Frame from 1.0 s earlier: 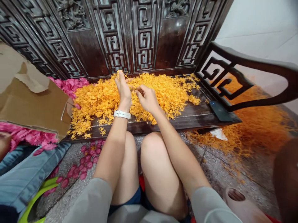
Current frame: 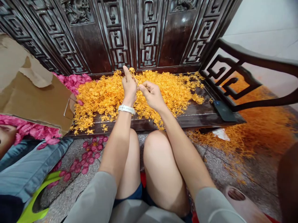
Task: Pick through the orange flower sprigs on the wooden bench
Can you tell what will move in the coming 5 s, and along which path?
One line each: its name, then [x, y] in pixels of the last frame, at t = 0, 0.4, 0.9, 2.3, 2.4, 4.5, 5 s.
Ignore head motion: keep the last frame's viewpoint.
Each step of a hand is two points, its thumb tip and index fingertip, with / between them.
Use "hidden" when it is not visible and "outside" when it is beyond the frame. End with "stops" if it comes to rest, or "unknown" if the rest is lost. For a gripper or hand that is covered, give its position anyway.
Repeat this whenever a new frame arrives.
orange flower sprig: [135, 81] [147, 81] [150, 84] [153, 84] [154, 84] [162, 86] [168, 77]
left hand: [125, 63]/[138, 74] [142, 64]/[145, 77] [144, 64]/[145, 82] [143, 69]/[141, 76] [141, 68]/[141, 77] [134, 77]/[140, 77] [153, 88]/[152, 93]
right hand: [138, 83]/[141, 91] [142, 78]/[145, 83] [155, 68]/[147, 83] [159, 69]/[154, 82] [158, 69]/[153, 82] [158, 68]/[153, 82] [174, 67]/[163, 70]

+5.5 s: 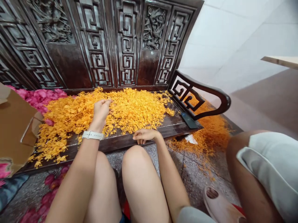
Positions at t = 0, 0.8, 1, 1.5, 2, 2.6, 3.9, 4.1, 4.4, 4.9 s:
orange flower sprig: hidden [127, 110] [132, 112] [133, 109] [134, 100] [145, 118] [130, 115] [130, 115] [124, 114] [117, 110]
left hand: [111, 101]/[112, 102] [126, 105]/[126, 110] [132, 112]/[130, 113] [130, 108]/[131, 113] [123, 97]/[128, 100] [142, 105]/[146, 109] [127, 104]/[129, 110] [127, 104]/[128, 111] [115, 101]/[116, 108] unknown
right hand: [132, 139]/[135, 141] [138, 102]/[139, 104] [143, 105]/[144, 103] [146, 115]/[147, 103] [146, 120]/[148, 114] [153, 120]/[147, 121] [134, 122]/[134, 126] [132, 123]/[137, 128] [137, 122]/[139, 128] [157, 121]/[154, 126]

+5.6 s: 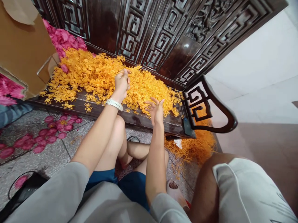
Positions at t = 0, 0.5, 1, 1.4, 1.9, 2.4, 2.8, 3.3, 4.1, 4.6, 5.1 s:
orange flower sprig: [130, 76] [139, 85] [120, 74] [123, 77] [133, 82] [129, 78] [146, 91] [144, 87] [150, 99] [136, 77] [141, 85]
left hand: [129, 64]/[130, 73] [139, 71]/[138, 79] [118, 63]/[121, 73] [119, 65]/[122, 75] [132, 72]/[132, 79] [128, 69]/[128, 78] [151, 82]/[144, 91] [148, 81]/[144, 88] [150, 91]/[149, 97] [138, 76]/[138, 82] [141, 79]/[140, 85]
right hand: [164, 99]/[150, 98] [141, 104]/[139, 109] [142, 124]/[141, 133] [175, 100]/[165, 102] [150, 101]/[145, 103] [175, 176]/[163, 162] [165, 107]/[166, 107] [181, 116]/[174, 117] [153, 103]/[151, 109] [161, 144]/[153, 148] [157, 103]/[156, 102]

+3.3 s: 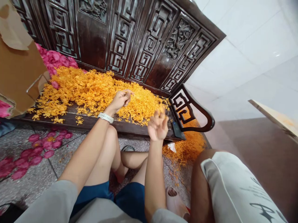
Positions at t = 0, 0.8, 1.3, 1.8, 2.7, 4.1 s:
orange flower sprig: [131, 97] [137, 106] [124, 88] [129, 95] [131, 102] [118, 93]
left hand: [134, 91]/[132, 98] [137, 99]/[137, 105] [126, 88]/[126, 93] [129, 90]/[128, 95] [131, 95]/[130, 99] [119, 88]/[118, 92]
right hand: [164, 119]/[159, 121] [140, 110]/[139, 115] [147, 144]/[141, 149] [145, 110]/[144, 109] [131, 118]/[132, 128] unknown

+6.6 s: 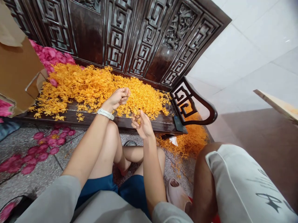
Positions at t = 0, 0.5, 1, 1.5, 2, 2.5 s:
orange flower sprig: [131, 103] [130, 102] [115, 91] [110, 87] [122, 84] [127, 88]
left hand: [131, 95]/[126, 94] [129, 92]/[125, 92] [113, 81]/[113, 83] [106, 82]/[106, 81] [116, 82]/[117, 83] [123, 80]/[126, 84]

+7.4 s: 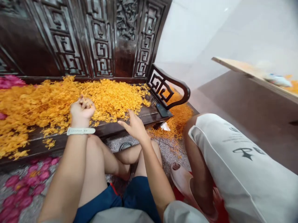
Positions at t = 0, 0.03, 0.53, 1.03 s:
orange flower sprig: [87, 102] [87, 101] [93, 108] [81, 100]
left hand: [82, 98]/[78, 101] [83, 98]/[79, 100] [88, 96]/[83, 97] [77, 97]/[70, 98]
right hand: [119, 120]/[125, 110] [117, 121]/[123, 110] [110, 125]/[103, 127] [121, 112]/[116, 114]

